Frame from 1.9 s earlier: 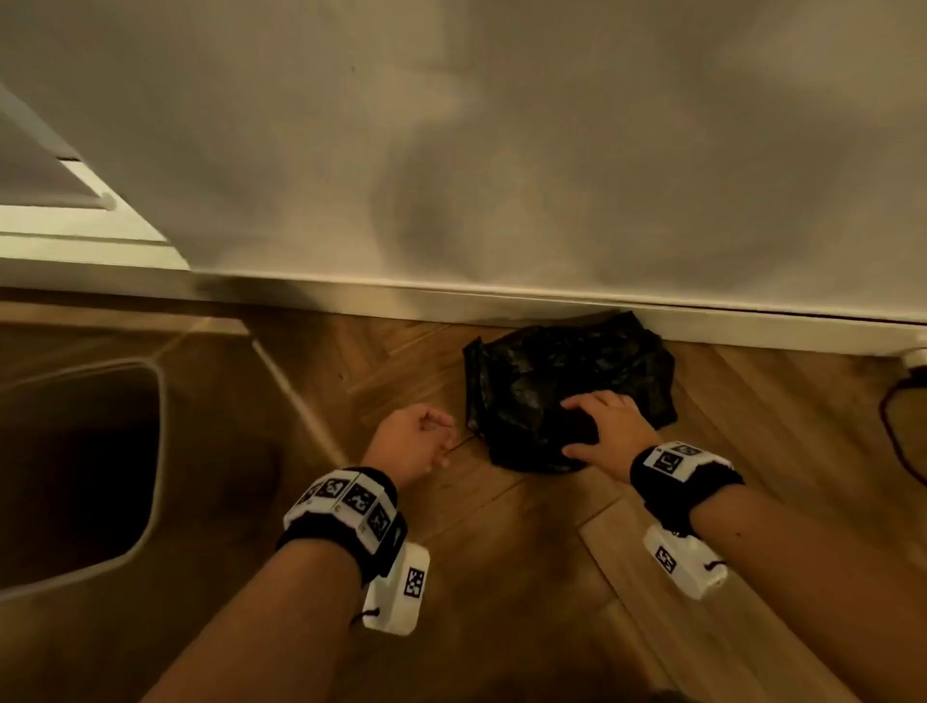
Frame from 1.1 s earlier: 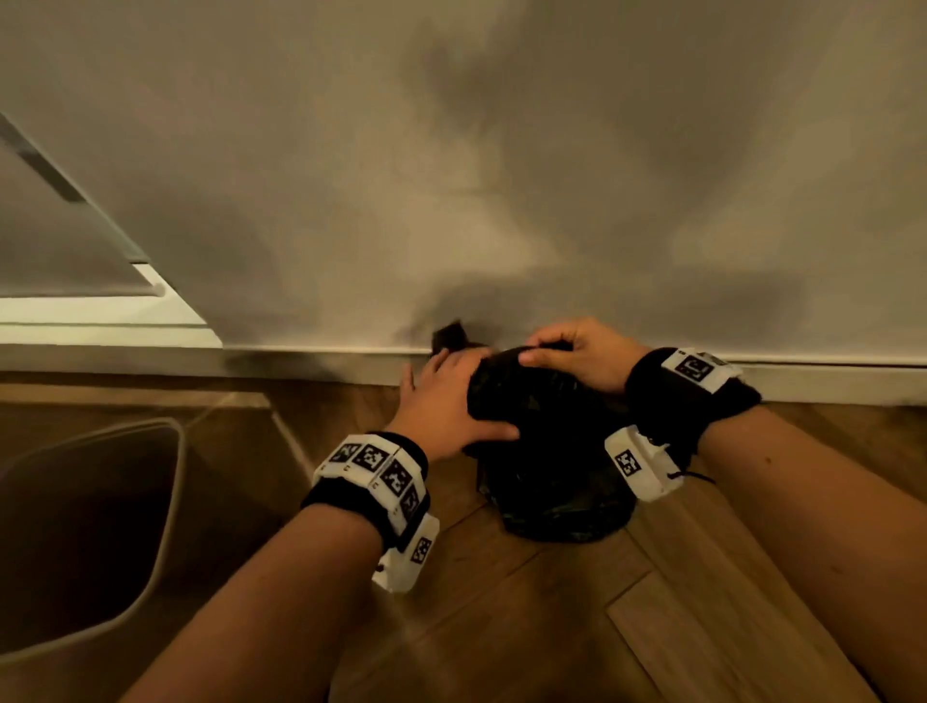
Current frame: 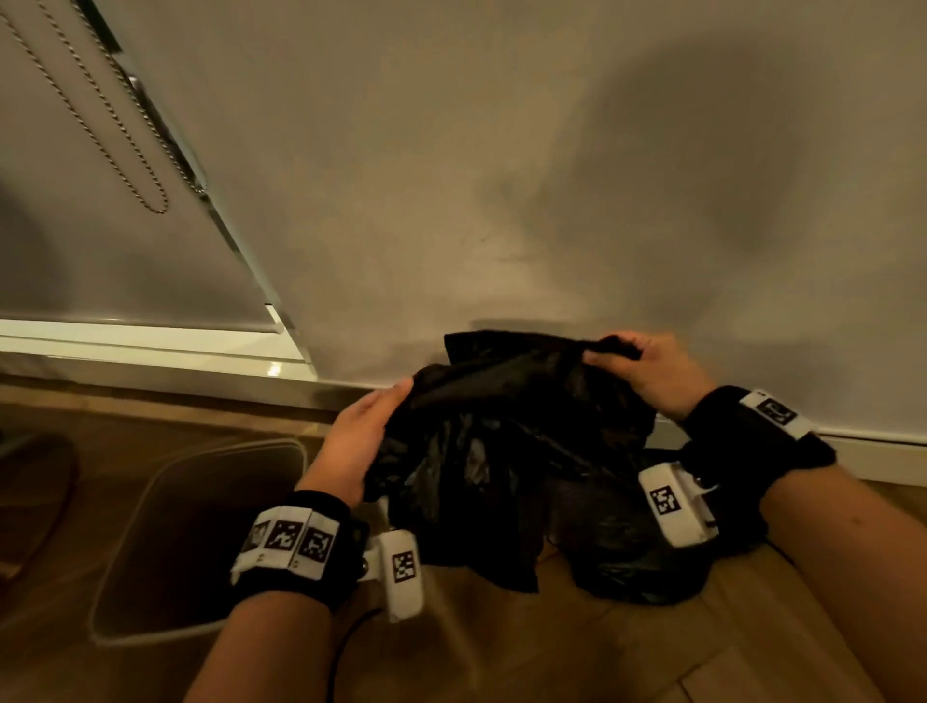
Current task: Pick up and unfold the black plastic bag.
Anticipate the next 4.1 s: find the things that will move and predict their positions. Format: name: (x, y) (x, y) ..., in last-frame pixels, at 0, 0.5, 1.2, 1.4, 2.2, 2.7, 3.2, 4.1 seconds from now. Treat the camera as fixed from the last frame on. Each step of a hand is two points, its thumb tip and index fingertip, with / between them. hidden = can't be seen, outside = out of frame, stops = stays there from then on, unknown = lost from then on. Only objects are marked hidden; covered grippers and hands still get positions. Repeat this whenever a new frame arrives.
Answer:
black plastic bag: (500, 435) (525, 410) (535, 449) (553, 473) (613, 456) (567, 431) (543, 419) (573, 430)
left hand: (412, 383)/(423, 393) (436, 345)/(407, 318) (446, 334)/(447, 343) (428, 334)/(433, 352) (478, 369)/(491, 369) (600, 371)/(569, 358) (481, 322)/(538, 330) (430, 325)/(440, 322)
right hand: (581, 356)/(577, 360) (617, 291)/(596, 293) (591, 388)/(601, 389) (612, 334)/(632, 302) (649, 325)/(640, 292) (600, 332)/(580, 299) (530, 391)/(547, 384) (628, 418)/(587, 357)

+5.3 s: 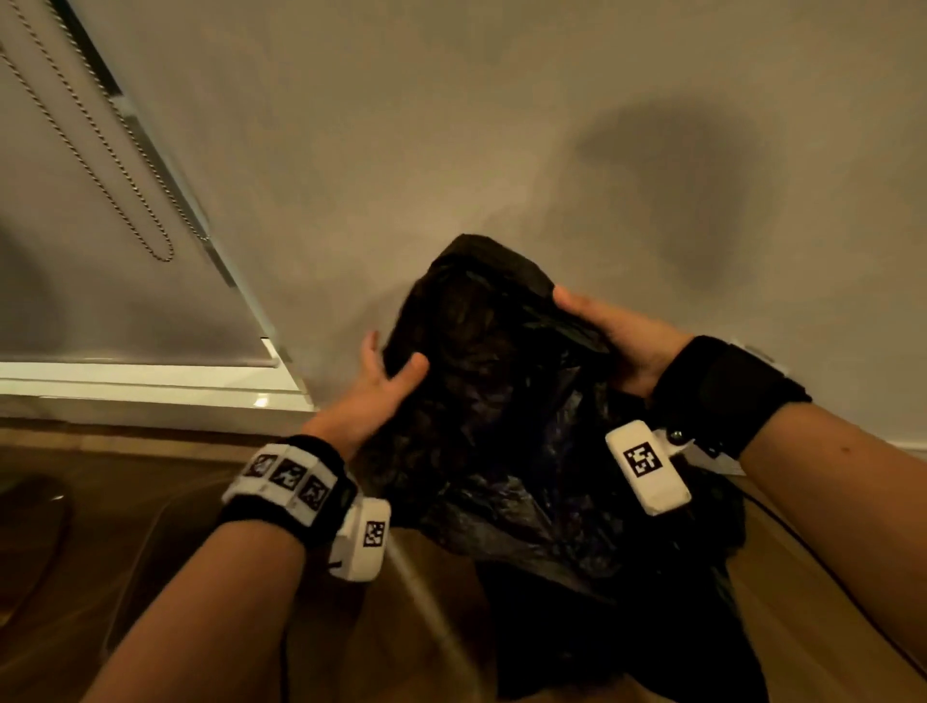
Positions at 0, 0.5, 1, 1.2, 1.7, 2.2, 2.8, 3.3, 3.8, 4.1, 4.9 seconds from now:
black plastic bag: (543, 457) (555, 506) (567, 491) (569, 518) (526, 509) (548, 503) (543, 524) (539, 488) (512, 440) (525, 410) (539, 484)
left hand: (443, 347)/(394, 333) (408, 404)/(422, 396) (404, 411)/(433, 405) (472, 429)/(495, 432) (420, 392)/(467, 394) (427, 350)/(462, 371) (427, 388)/(449, 414) (465, 382)/(476, 389) (423, 366)/(451, 369) (427, 371)/(457, 372) (491, 420)/(501, 436)
right hand: (548, 297)/(512, 322) (637, 395)/(636, 403) (635, 391)/(642, 392) (589, 380)/(566, 374) (570, 403)/(554, 403) (582, 382)/(546, 376) (598, 326)/(572, 351) (518, 461)/(557, 326) (564, 422)/(554, 389) (582, 377)/(567, 332) (525, 445)/(526, 408)

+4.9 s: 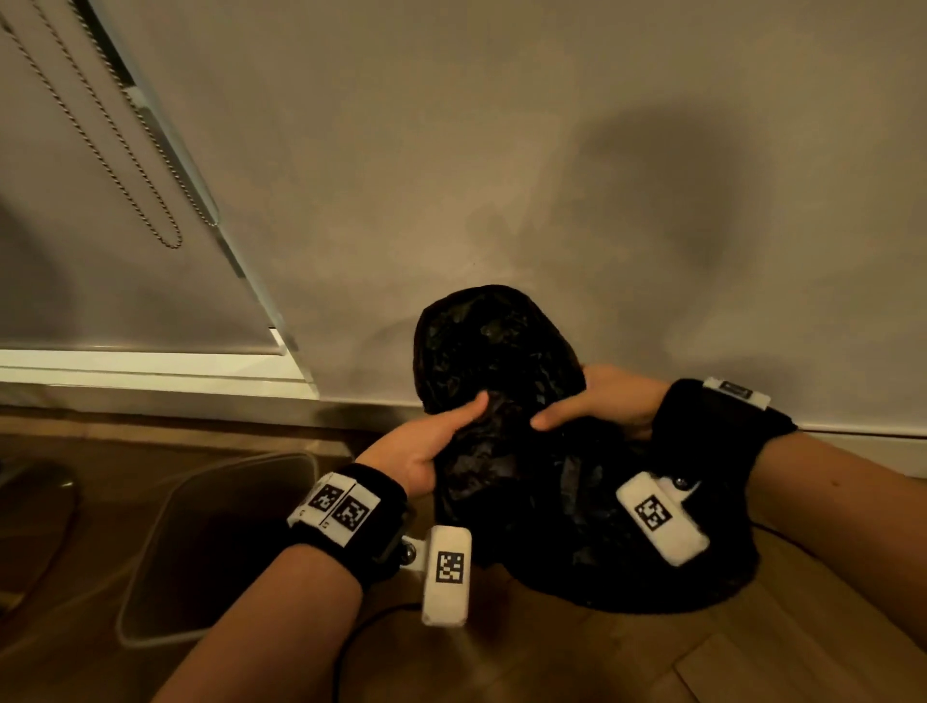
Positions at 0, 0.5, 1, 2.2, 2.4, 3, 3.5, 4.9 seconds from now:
black plastic bag: (543, 464) (551, 454) (560, 470) (593, 534) (614, 514) (521, 437) (514, 464) (577, 469)
left hand: (497, 401)/(506, 418) (435, 381)/(460, 399) (472, 350)/(479, 367) (519, 400)/(503, 415) (480, 366)/(487, 385) (414, 376)/(427, 384) (466, 391)/(474, 383) (455, 385)/(444, 372)
right hand: (530, 425)/(531, 391) (603, 350)/(594, 361) (538, 339)/(522, 352) (508, 339)/(524, 344) (552, 393)/(606, 287) (617, 343)/(589, 369) (542, 326)/(511, 364) (624, 344)/(580, 328)

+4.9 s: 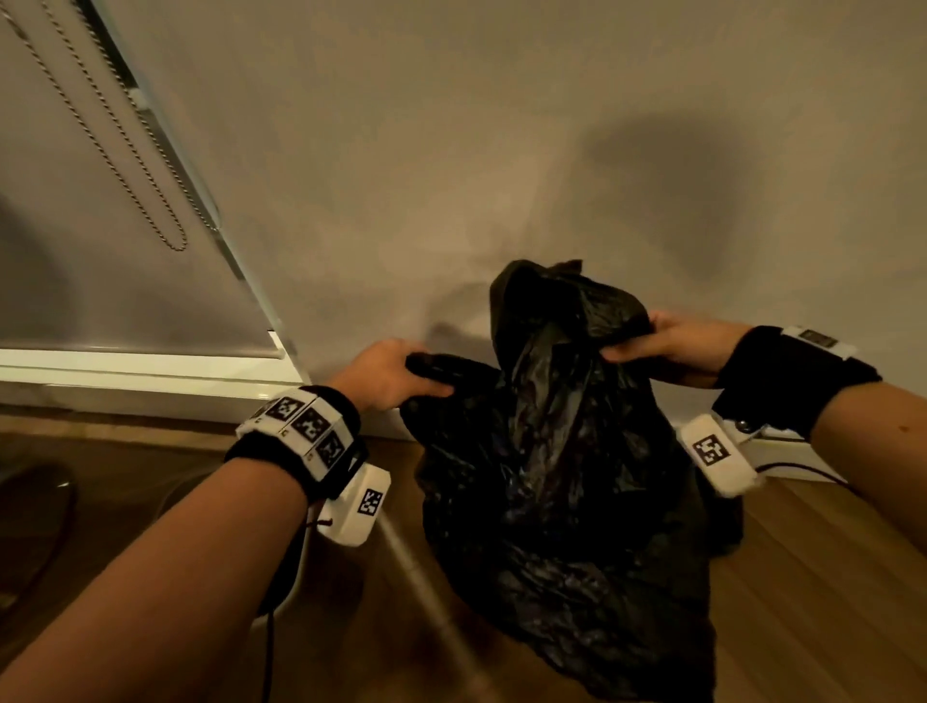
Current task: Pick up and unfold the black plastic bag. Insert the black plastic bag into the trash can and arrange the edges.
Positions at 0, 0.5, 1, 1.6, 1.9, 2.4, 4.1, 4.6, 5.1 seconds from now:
black plastic bag: (572, 478) (524, 440) (530, 501) (495, 522) (496, 519) (462, 536) outside (152, 406) (212, 491)
left hand: (452, 392)/(441, 379) (417, 347)/(405, 339) (526, 347)/(519, 331) (517, 396)/(510, 402) (484, 449)/(488, 426) (507, 435)/(511, 399) (18, 283)/(45, 270) unknown
right hand: (619, 355)/(576, 338) (601, 306)/(590, 300) (498, 385)/(481, 345) (524, 317)/(510, 320) (578, 307)/(576, 309) (517, 447)/(517, 399) (173, 423)/(188, 423) (207, 538)/(230, 508) (271, 392)/(265, 432)

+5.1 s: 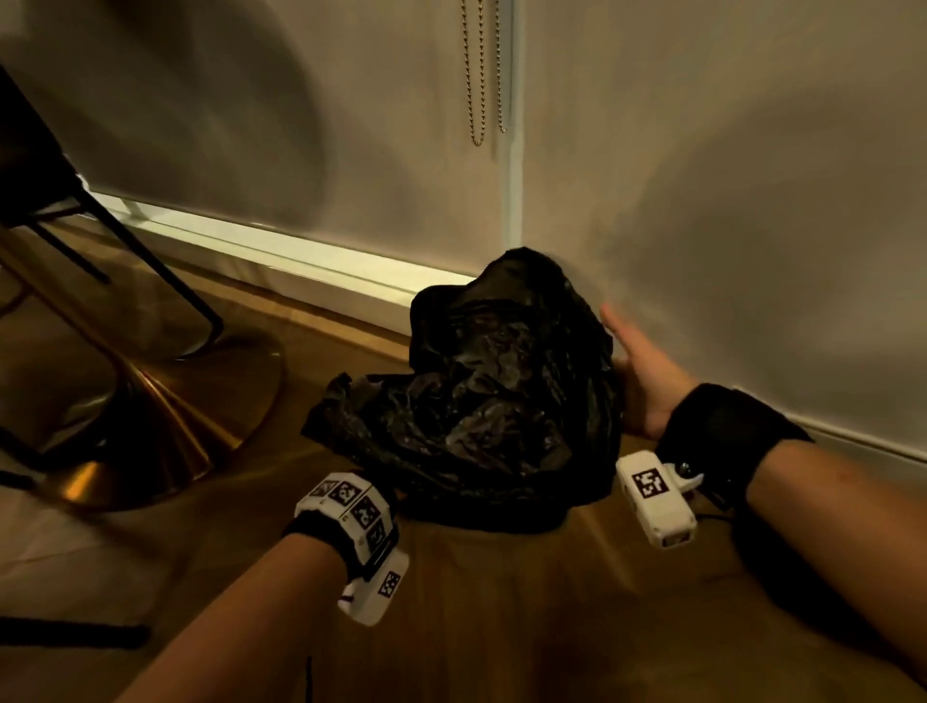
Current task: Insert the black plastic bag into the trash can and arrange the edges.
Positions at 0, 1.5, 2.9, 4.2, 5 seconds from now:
black plastic bag: (485, 399) (511, 440) (524, 498) stops
left hand: (403, 482)/(387, 442) (464, 512)/(453, 433) (501, 537)/(511, 516) (483, 521)/(489, 462) unknown
right hand: (589, 313)/(552, 354) (535, 554)/(516, 499) (554, 531)/(528, 516) (555, 502)/(511, 454) unknown

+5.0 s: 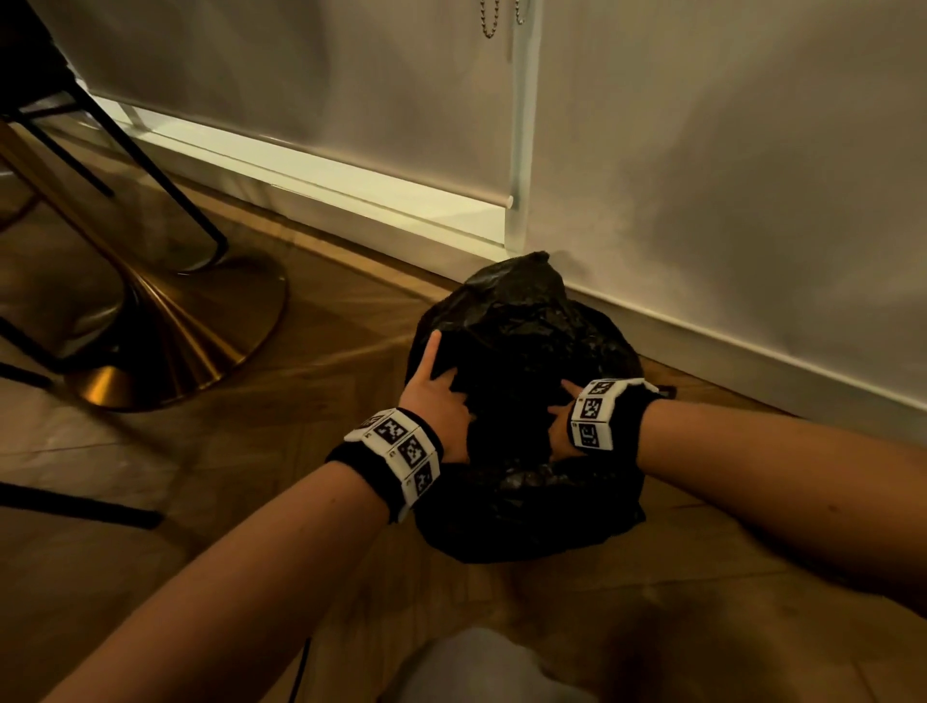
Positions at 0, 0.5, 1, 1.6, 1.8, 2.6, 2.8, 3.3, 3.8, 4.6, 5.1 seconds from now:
black plastic bag: (511, 406) (512, 404) (502, 418) (507, 420) (521, 440) (530, 420) (540, 394) (544, 392) (538, 384) (538, 378) (545, 367)

